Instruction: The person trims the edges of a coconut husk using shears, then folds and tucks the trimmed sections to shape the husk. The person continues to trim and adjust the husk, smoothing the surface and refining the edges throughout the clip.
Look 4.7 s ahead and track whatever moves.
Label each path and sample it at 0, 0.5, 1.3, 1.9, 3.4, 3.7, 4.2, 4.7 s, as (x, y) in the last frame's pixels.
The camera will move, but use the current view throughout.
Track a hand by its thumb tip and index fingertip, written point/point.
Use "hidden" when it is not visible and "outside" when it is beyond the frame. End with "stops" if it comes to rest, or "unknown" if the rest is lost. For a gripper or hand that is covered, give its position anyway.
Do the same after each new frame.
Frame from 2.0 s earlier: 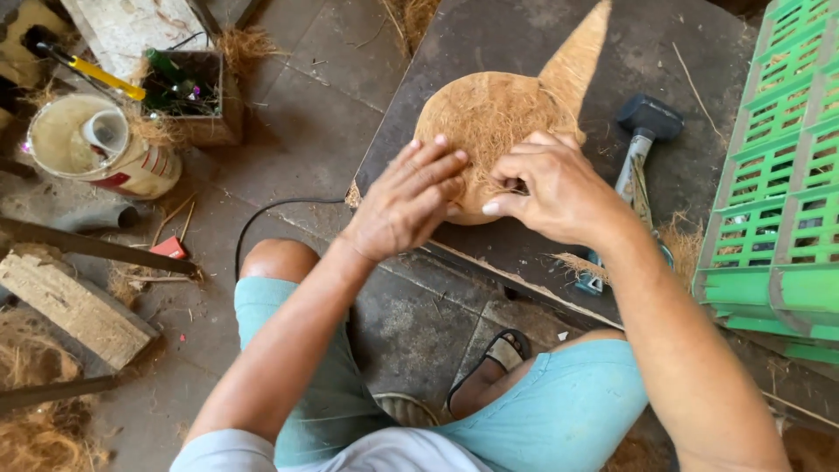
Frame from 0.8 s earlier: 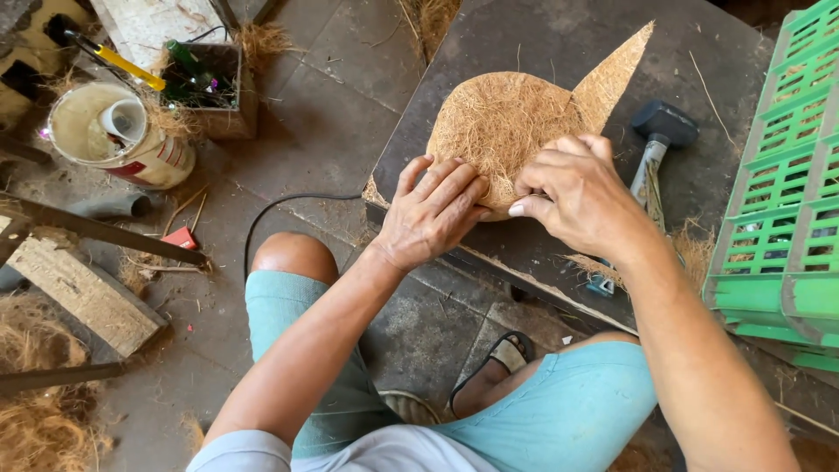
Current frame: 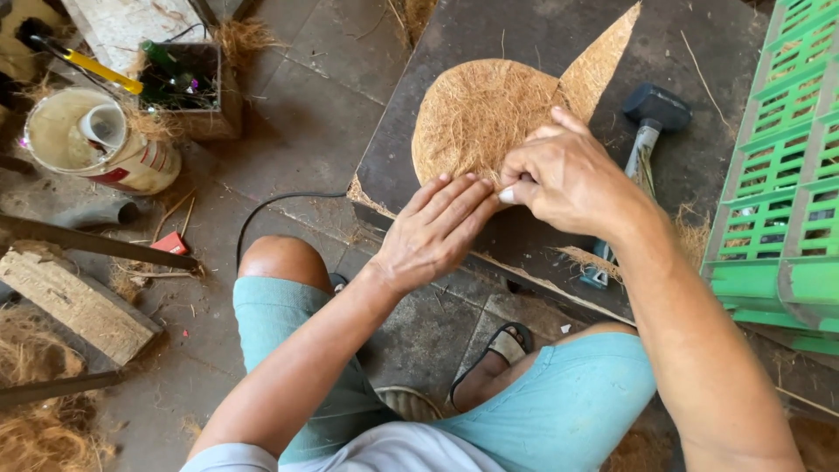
left hand: (483, 225)/(501, 201) (480, 212)/(504, 190) (503, 194)/(520, 178) (476, 196)/(504, 182) (500, 221)/(510, 193) (521, 225)/(542, 197) (521, 215)/(545, 182) (533, 218)/(550, 163)
right hand: (509, 195)/(512, 198) (528, 195)/(531, 192) (563, 183)/(550, 154) (539, 198)/(540, 188) (547, 167)/(531, 174) (538, 161)/(536, 155) (569, 201)/(563, 178) (584, 197)/(576, 176)

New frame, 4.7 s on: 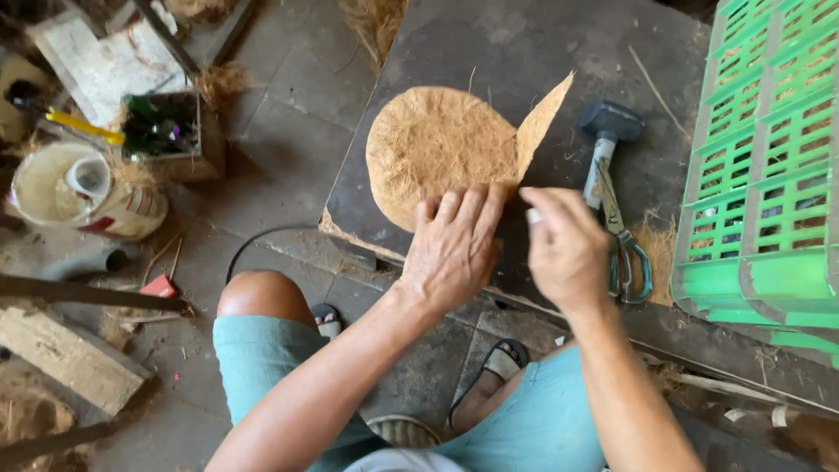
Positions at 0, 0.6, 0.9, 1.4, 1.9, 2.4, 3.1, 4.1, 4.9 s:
round coconut fiber pot with pointed flap: (443, 155) (422, 148) (370, 138) (393, 139) (424, 146) (407, 153) (387, 159) (390, 159) (400, 157)
teal-handled metal shears: (619, 233) (614, 232) (609, 233) (632, 263) (673, 277) (590, 175) (361, 222) (381, 215) (493, 119)
left hand: (492, 232)/(499, 179) (446, 215)/(457, 167) (364, 201)/(322, 128) (347, 156)/(327, 112) (370, 139)/(372, 94) (354, 201)/(386, 154) (364, 171)/(359, 179) (360, 169)/(366, 174) (345, 170)/(349, 132)
right hand: (539, 208)/(529, 188) (609, 262)/(618, 242) (609, 261)/(629, 242) (640, 281)/(652, 250) (684, 309)/(699, 253) (676, 226)/(636, 106) (447, 207)/(453, 185) (453, 204)/(467, 189) (555, 151)/(572, 104)

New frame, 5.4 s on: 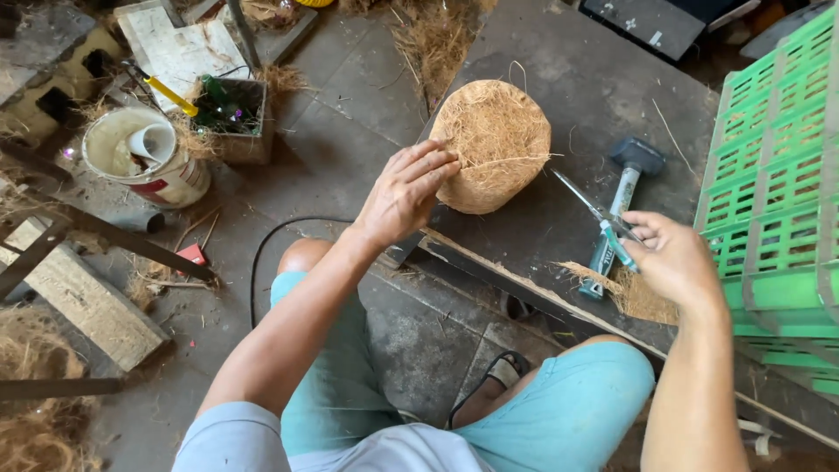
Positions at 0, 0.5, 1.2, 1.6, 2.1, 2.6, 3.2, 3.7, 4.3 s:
teal-handled metal shears: (607, 220) (577, 211) (598, 221) stops
left hand: (442, 181)/(459, 166) (435, 172)/(473, 157) (442, 183)/(458, 136) (457, 191)/(463, 134) (458, 140)/(461, 100) (467, 127)/(459, 83) (495, 107)/(497, 85) (465, 108)/(474, 74) (466, 177)/(436, 140)
right hand: (624, 244)/(621, 215) (586, 234)/(594, 213) (539, 207)/(545, 175) (532, 194)/(542, 158) (531, 169)/(538, 126) (520, 128)/(527, 102) (512, 105)/(507, 80) (532, 122)/(547, 96) (613, 140)/(558, 122)

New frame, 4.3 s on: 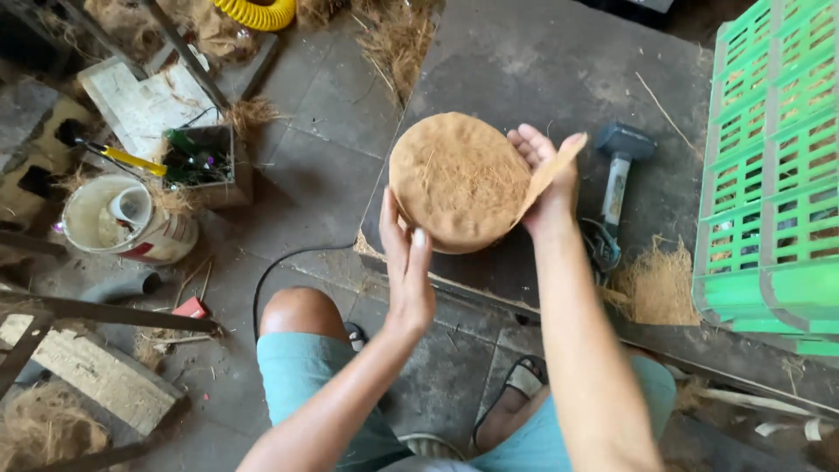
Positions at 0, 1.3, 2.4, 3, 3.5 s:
round coconut fiber pot with pointed flap: (460, 181) (495, 213) (517, 222) (521, 209) (523, 209)
black rubber mallet with gray and teal handle: (615, 187) (716, 149) (626, 217) (655, 210) (657, 216)
left hand: (418, 226)/(385, 183) (506, 285)/(436, 225) (500, 289)/(479, 242) (535, 288)/(538, 261) (531, 284)/(540, 251)
right hand: (590, 141)/(528, 126) (700, 150)/(710, 126) (630, 236)/(631, 193) (655, 215)/(658, 193) (661, 223)/(667, 191)

